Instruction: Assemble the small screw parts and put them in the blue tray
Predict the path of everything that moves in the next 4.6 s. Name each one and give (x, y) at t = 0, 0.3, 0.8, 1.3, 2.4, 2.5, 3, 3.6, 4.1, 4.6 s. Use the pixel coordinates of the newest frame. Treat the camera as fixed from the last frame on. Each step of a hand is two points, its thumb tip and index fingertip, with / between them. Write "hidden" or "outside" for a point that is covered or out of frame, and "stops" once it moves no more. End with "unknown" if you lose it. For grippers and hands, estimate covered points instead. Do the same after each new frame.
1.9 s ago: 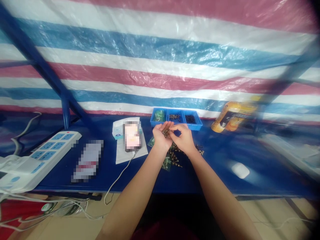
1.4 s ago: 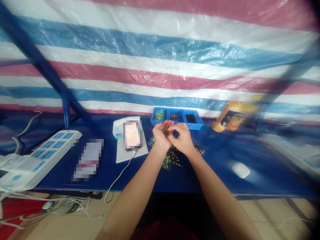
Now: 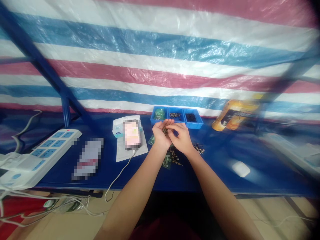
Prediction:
right hand: (170, 131)/(166, 129) (169, 130)/(166, 128) (166, 136)/(165, 137) (167, 137)/(164, 137) (166, 135)/(164, 132) (166, 135)/(164, 133) (167, 136)/(165, 134) (174, 126)/(173, 127) (184, 119)/(185, 120) (185, 119)/(186, 119)

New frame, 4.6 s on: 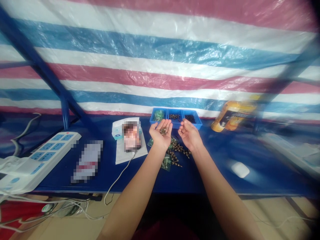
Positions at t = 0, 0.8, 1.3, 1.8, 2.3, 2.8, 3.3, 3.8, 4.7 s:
right hand: (184, 120)/(185, 121) (171, 129)/(170, 126) (172, 132)/(167, 130) (172, 131)/(169, 129) (170, 132)/(168, 130) (168, 133)/(165, 130) (167, 133)/(165, 130) (167, 134)/(165, 131) (177, 124)/(178, 135)

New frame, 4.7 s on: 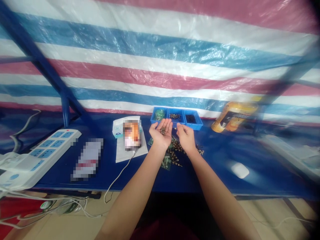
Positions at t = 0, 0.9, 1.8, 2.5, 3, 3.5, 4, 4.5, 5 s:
left hand: (159, 123)/(163, 119) (164, 124)/(170, 122) (165, 124)/(170, 123) (166, 124)/(171, 123) (163, 124)/(167, 121) stops
right hand: (179, 123)/(179, 134) (171, 133)/(167, 129) (173, 130)/(171, 130) (172, 130)/(170, 129) (184, 122)/(183, 129) (170, 132)/(169, 130) (171, 132)/(169, 131) (179, 124)/(180, 133) (173, 129)/(171, 126)

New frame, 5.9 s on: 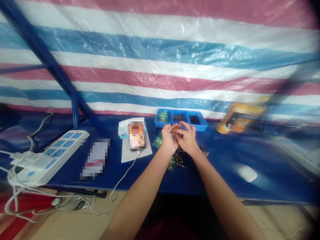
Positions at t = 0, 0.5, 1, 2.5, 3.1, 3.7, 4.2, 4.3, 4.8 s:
left hand: (171, 125)/(177, 123) (170, 125)/(175, 123) (165, 123)/(170, 119) (166, 124)/(171, 122) (165, 124)/(170, 120) (164, 124)/(170, 121) (165, 124)/(170, 120) (166, 123)/(172, 121) (168, 123)/(173, 122)
right hand: (175, 134)/(172, 131) (179, 128)/(178, 128) (182, 125)/(183, 134) (172, 135)/(171, 135) (179, 126)/(180, 123) (180, 126)/(181, 134) (174, 132)/(172, 130) (173, 134)/(170, 131) (173, 134)/(170, 131)

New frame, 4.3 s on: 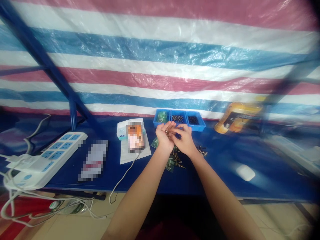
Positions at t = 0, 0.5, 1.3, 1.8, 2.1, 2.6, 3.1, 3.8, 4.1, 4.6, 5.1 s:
left hand: (164, 124)/(170, 121) (167, 124)/(172, 122) (166, 123)/(170, 121) (163, 124)/(168, 121) (159, 123)/(164, 120) (159, 123)/(164, 119) (160, 123)/(165, 120) (159, 123)/(164, 120) (165, 122)/(169, 121) (166, 121)/(172, 119) (171, 121)/(175, 121)
right hand: (171, 135)/(169, 132) (172, 135)/(169, 132) (175, 130)/(174, 130) (173, 132)/(171, 130) (171, 136)/(168, 135) (171, 138)/(168, 138) (171, 139)/(169, 140) (173, 131)/(172, 128) (170, 137)/(166, 134) (173, 134)/(169, 134) (177, 129)/(175, 127)

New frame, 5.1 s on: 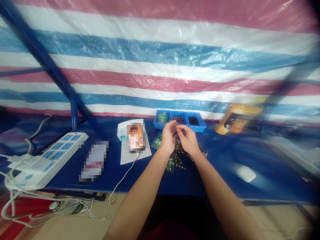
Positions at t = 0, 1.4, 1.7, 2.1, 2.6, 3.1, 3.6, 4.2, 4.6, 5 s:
left hand: (172, 122)/(175, 121) (178, 125)/(177, 126) (169, 125)/(170, 124) (168, 125)/(169, 125) (172, 124)/(173, 124) (162, 171)/(166, 165) (168, 178)/(169, 165) (164, 174)/(161, 163) stops
right hand: (178, 129)/(175, 128) (180, 128)/(178, 130) (181, 126)/(183, 137) (183, 125)/(184, 123) (182, 126)/(180, 127) (184, 148)/(183, 143) (168, 165)/(169, 153) (168, 164)/(172, 162) (170, 163)/(174, 164) (169, 164)/(176, 166)

